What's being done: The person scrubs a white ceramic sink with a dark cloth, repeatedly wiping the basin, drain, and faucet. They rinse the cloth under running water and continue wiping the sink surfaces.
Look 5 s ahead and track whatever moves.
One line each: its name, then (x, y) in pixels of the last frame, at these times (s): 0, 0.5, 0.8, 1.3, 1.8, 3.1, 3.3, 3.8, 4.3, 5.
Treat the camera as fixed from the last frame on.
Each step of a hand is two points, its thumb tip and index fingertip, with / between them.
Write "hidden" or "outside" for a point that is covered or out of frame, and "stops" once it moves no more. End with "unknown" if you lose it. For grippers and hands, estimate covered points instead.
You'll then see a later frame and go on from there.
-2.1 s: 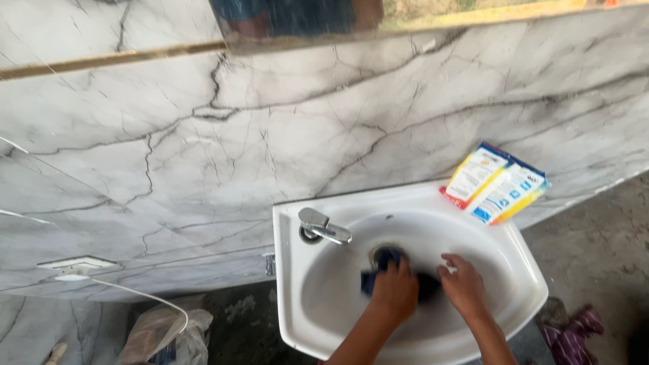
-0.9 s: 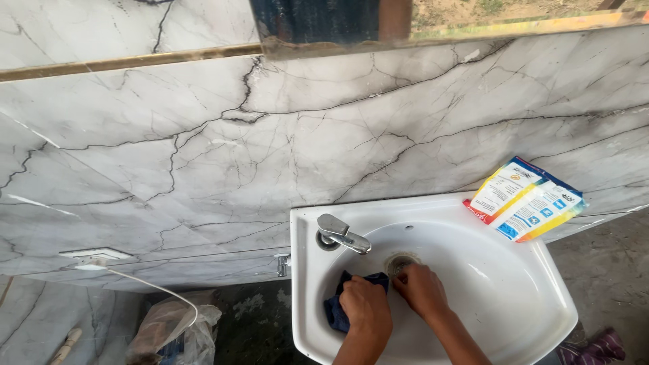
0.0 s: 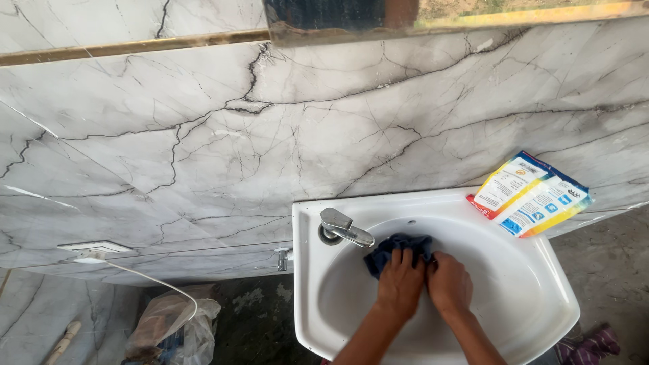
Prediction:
dark blue cloth: (399, 253) (439, 261) (359, 288) (449, 324) (482, 279) (362, 289) (331, 269) (340, 264) (391, 237) (433, 308)
left hand: (407, 286)/(412, 265) (429, 288)/(434, 276) (401, 302)/(396, 300) (422, 318)/(448, 321) (496, 311)/(510, 295) (358, 307)/(358, 301) (338, 289)/(335, 261) (348, 299)/(340, 278) (390, 251)/(383, 246) (437, 330)/(422, 309)
right hand: (433, 261)/(433, 254) (454, 265)/(455, 264) (475, 261)/(475, 259) (500, 258)/(496, 251) (519, 265)/(505, 250) (368, 301)/(374, 260) (351, 303)/(347, 256) (357, 294)/(349, 272) (401, 271)/(403, 250) (452, 317)/(448, 309)

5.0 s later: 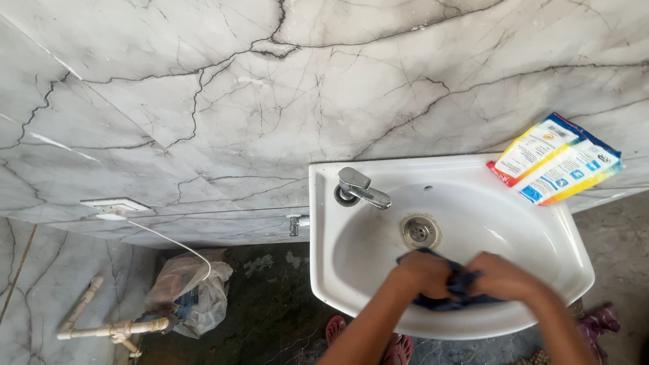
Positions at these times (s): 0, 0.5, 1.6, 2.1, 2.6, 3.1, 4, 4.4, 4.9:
dark blue cloth: (452, 284) (387, 285) (472, 275) (443, 234) (457, 225) (406, 221) (343, 188) (327, 173) (339, 204)
left hand: (457, 305)/(440, 284) (390, 318)/(389, 294) (500, 310)/(482, 295) (444, 268)/(442, 260) (455, 252)/(451, 242) (416, 249)/(413, 238) (325, 231)/(334, 186) (354, 194)/(345, 167) (368, 237)/(357, 205)
right hand: (472, 293)/(468, 286) (407, 333)/(398, 286) (514, 308)/(505, 276) (449, 291)/(448, 280) (478, 259)/(475, 246) (436, 247)/(427, 233) (347, 253)/(334, 208) (371, 236)/(363, 191) (380, 246)/(373, 214)

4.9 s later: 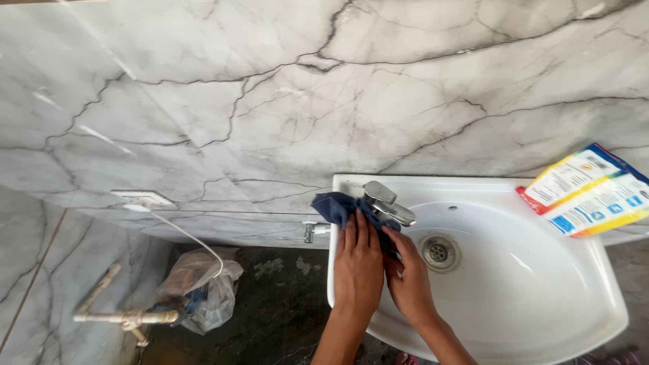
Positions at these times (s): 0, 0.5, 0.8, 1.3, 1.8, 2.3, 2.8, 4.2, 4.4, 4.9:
dark blue cloth: (352, 216) (360, 241) (420, 259) (388, 254) (486, 253) (397, 261) (496, 301) (439, 296) (457, 265) (404, 245)
left hand: (378, 252)/(369, 219) (399, 287)/(381, 253) (460, 304)/(451, 288) (431, 275)/(426, 263) (524, 298)/(528, 276) (392, 307)/(387, 294) (520, 345)/(519, 322) (431, 322)/(427, 313) (453, 308)/(455, 297) (421, 277)/(414, 264)
right hand: (389, 263)/(385, 230) (418, 286)/(418, 253) (468, 294)/(467, 261) (444, 277)/(434, 255) (535, 287)/(531, 253) (408, 314)/(402, 303) (541, 345)/(529, 312) (440, 309)/(448, 319) (461, 308)/(471, 287) (422, 283)/(417, 263)

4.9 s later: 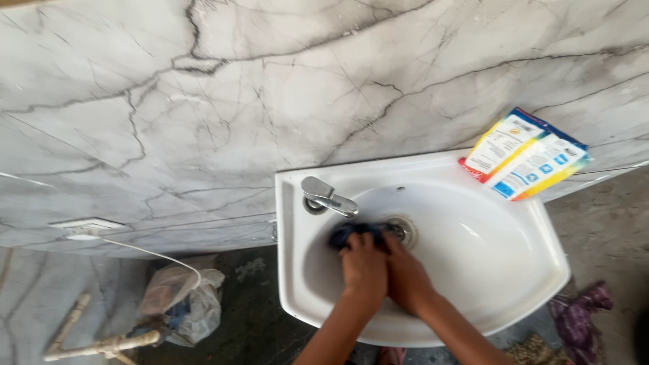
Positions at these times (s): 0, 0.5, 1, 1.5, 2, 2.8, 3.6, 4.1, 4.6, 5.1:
dark blue cloth: (360, 238) (431, 220) (321, 254) (295, 238) (389, 317) (431, 236) (441, 173) (485, 202) (474, 184) (473, 185)
colorful detergent packet: (524, 155) (524, 155) (524, 155) (524, 155) (524, 155) (524, 155) (524, 155) (596, 158) (616, 167) (614, 181)
left hand: (379, 268)/(373, 255) (435, 253)/(441, 232) (336, 298)/(333, 289) (299, 283)/(303, 245) (435, 321)/(424, 303) (449, 258)/(453, 230) (449, 187)/(435, 162) (510, 220)/(509, 201) (485, 195)/(483, 175) (504, 187)/(493, 174)
right hand: (383, 274)/(376, 254) (446, 262)/(449, 238) (340, 304)/(335, 284) (317, 287)/(312, 255) (444, 331)/(433, 304) (458, 277)/(463, 247) (492, 207)/(527, 194) (557, 187)/(557, 200) (579, 199)/(585, 196) (580, 210)/(584, 206)

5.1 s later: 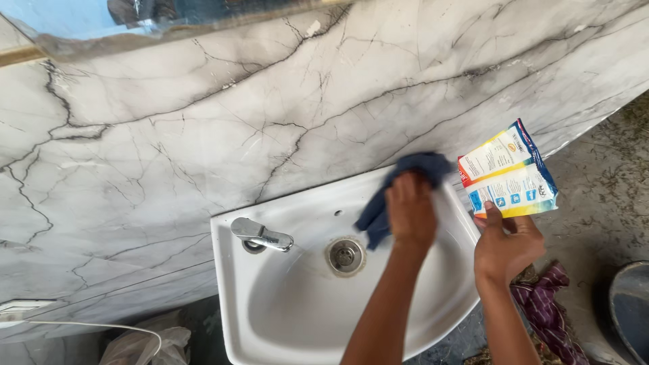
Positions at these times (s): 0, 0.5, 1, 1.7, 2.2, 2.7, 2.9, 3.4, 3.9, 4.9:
dark blue cloth: (404, 195) (424, 287) (426, 246) (407, 280) (366, 284) (376, 245) (456, 266) (451, 216) (459, 314) (388, 289)
colorful detergent packet: (506, 174) (517, 174) (503, 177) (487, 180) (459, 170) (431, 160) (428, 156) (437, 155) stops
left hand: (429, 192)/(419, 180) (447, 331)/(454, 322) (477, 251)/(484, 226) (413, 297)/(416, 282) (356, 304)/(356, 297) (369, 257)/(369, 242) (445, 284)/(446, 260) (443, 213)/(445, 202) (448, 340)/(440, 308) (382, 300)/(386, 283)
right hand: (489, 204)/(493, 200) (501, 207)/(503, 204) (489, 207)/(496, 201) (484, 209)/(488, 201) (454, 200)/(458, 199) (441, 187)/(442, 183) (441, 180)/(441, 177) (452, 172)/(455, 168) (446, 184)/(451, 182) (387, 255)/(390, 237)

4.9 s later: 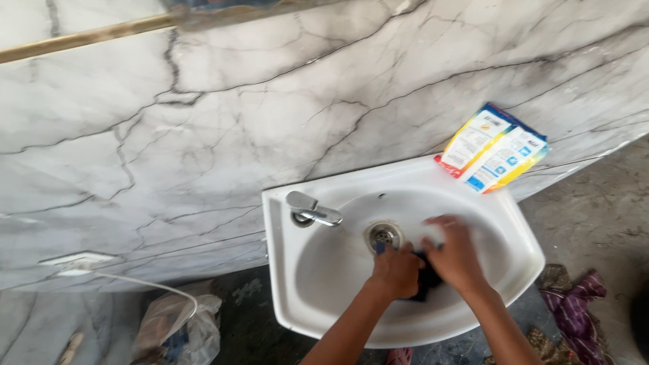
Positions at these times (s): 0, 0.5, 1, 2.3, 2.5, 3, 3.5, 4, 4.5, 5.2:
dark blue cloth: (418, 274) (405, 314) (355, 304) (376, 257) (381, 232) (310, 273) (359, 232) (375, 243) (386, 280) (439, 255)
left hand: (411, 283)/(416, 268) (420, 346)/(410, 311) (361, 334)/(364, 312) (368, 277)/(372, 270) (377, 253)/(378, 250) (327, 303)/(320, 286) (360, 252)/(356, 234) (387, 271)/(380, 248) (378, 292)/(379, 280) (442, 264)/(439, 258)
right hand: (423, 240)/(427, 223) (417, 298)/(409, 290) (369, 331)/(353, 298) (392, 286)/(378, 255) (389, 262)/(383, 235) (334, 299)/(323, 268) (367, 255)/(359, 224) (402, 265)/(393, 248) (394, 274)/(382, 253) (455, 269)/(451, 257)

